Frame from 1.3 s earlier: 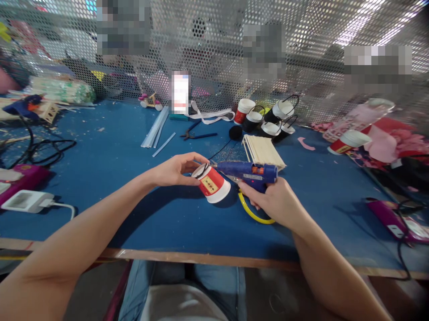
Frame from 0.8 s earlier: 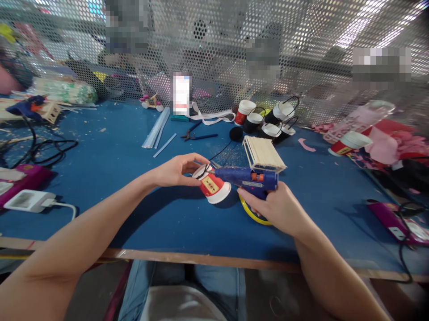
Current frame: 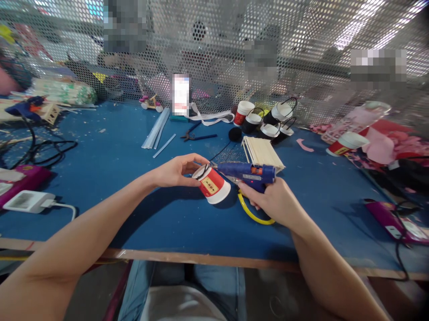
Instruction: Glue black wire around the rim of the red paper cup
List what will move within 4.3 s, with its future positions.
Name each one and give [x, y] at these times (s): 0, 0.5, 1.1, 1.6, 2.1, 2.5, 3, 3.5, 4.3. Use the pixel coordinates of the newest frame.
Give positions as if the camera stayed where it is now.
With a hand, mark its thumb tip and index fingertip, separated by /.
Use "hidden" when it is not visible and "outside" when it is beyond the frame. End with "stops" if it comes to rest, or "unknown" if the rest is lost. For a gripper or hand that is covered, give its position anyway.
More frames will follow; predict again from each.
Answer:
red paper cup: [212, 185] [209, 180] [202, 179] [201, 186] [203, 189] [205, 193] [208, 194] [212, 194] [215, 186]
blue hot glue gun: [248, 172] [272, 143] [261, 144] [270, 151] stops
black wire: [219, 153] [219, 153] [219, 153] [219, 161] [220, 166] [218, 166] [217, 165] [219, 161] [225, 154]
left hand: [202, 185]/[211, 165] [200, 180]/[207, 155] [199, 183]/[211, 154] [197, 186]/[206, 159] [198, 186]/[207, 162] [200, 190]/[209, 165] [200, 193]/[212, 166] [202, 193]/[214, 168] [208, 188]/[209, 168]
right hand: [239, 184]/[247, 192] [267, 152]/[268, 157] [252, 149]/[251, 156] [217, 159]/[218, 166] [220, 159]/[223, 167] [217, 162]/[221, 170] [214, 164]/[219, 173] [214, 166]/[218, 175] [221, 161]/[220, 170]

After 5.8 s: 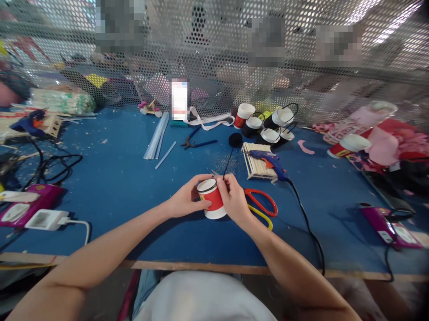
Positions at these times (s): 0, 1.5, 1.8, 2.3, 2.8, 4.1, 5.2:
red paper cup: [212, 199] [223, 190] [224, 191] [224, 189] [223, 189] [219, 194] [216, 187]
black wire: [224, 173] [234, 163] [234, 163] [233, 162] [233, 162] [231, 165] [221, 162]
left hand: [212, 204]/[214, 178] [219, 182]/[217, 178] [217, 181]/[216, 178] [215, 180]/[218, 180] [215, 182]/[216, 181] [198, 260]/[211, 224] [212, 196]/[218, 162]
right hand: [218, 180]/[219, 184] [232, 168]/[232, 178] [233, 168]/[232, 178] [233, 167]/[231, 177] [232, 168]/[231, 176] [228, 170]/[229, 180] [218, 156]/[222, 164]

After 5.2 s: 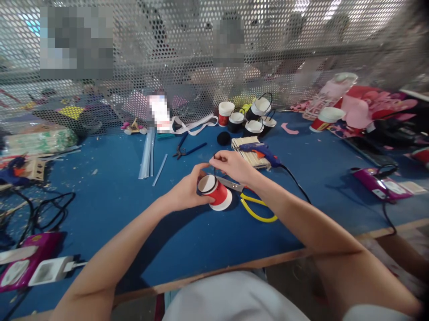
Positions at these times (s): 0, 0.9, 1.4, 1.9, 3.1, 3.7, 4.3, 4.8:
red paper cup: [216, 192] [204, 181] [205, 186] stops
blue hot glue gun: [259, 150] [259, 149] [267, 135] [235, 175] [232, 182] [233, 181] [234, 178] [231, 183]
left hand: [214, 201]/[212, 167] [202, 185]/[201, 164] [201, 192]/[204, 171] [201, 190]/[203, 171] [204, 188]/[202, 171] [204, 190]/[203, 171] stops
right hand: [211, 161]/[216, 167] [263, 155]/[264, 153] [266, 152]/[271, 144] [230, 187]/[234, 188] [231, 190]/[229, 186] stops

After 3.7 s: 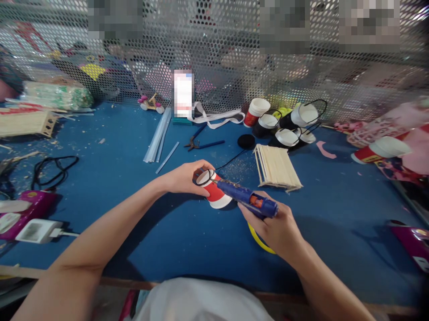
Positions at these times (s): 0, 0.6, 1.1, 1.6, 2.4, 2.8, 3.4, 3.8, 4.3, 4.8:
blue hot glue gun: [247, 198] [250, 195] [245, 200] [253, 194] [254, 191] [253, 193] [253, 194] [253, 194] [254, 193] [252, 197]
right hand: [243, 207]/[242, 201] [246, 206]/[243, 201] [244, 209]/[243, 204] [247, 206]/[247, 201] [248, 201]/[250, 205] [246, 204]/[250, 206] [246, 205]/[251, 207] [246, 206]/[251, 208] [247, 204]/[250, 204] [246, 208]/[250, 210]

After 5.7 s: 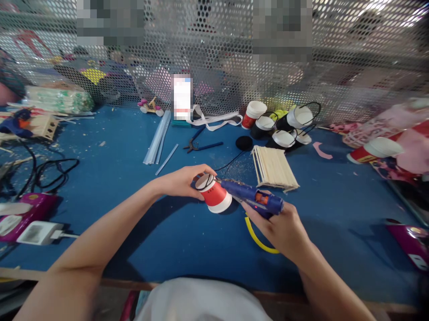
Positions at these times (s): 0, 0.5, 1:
blue hot glue gun: [252, 196] [242, 204] [241, 206]
right hand: [245, 208]/[246, 204] [242, 212]/[240, 207] [242, 214]/[239, 210]

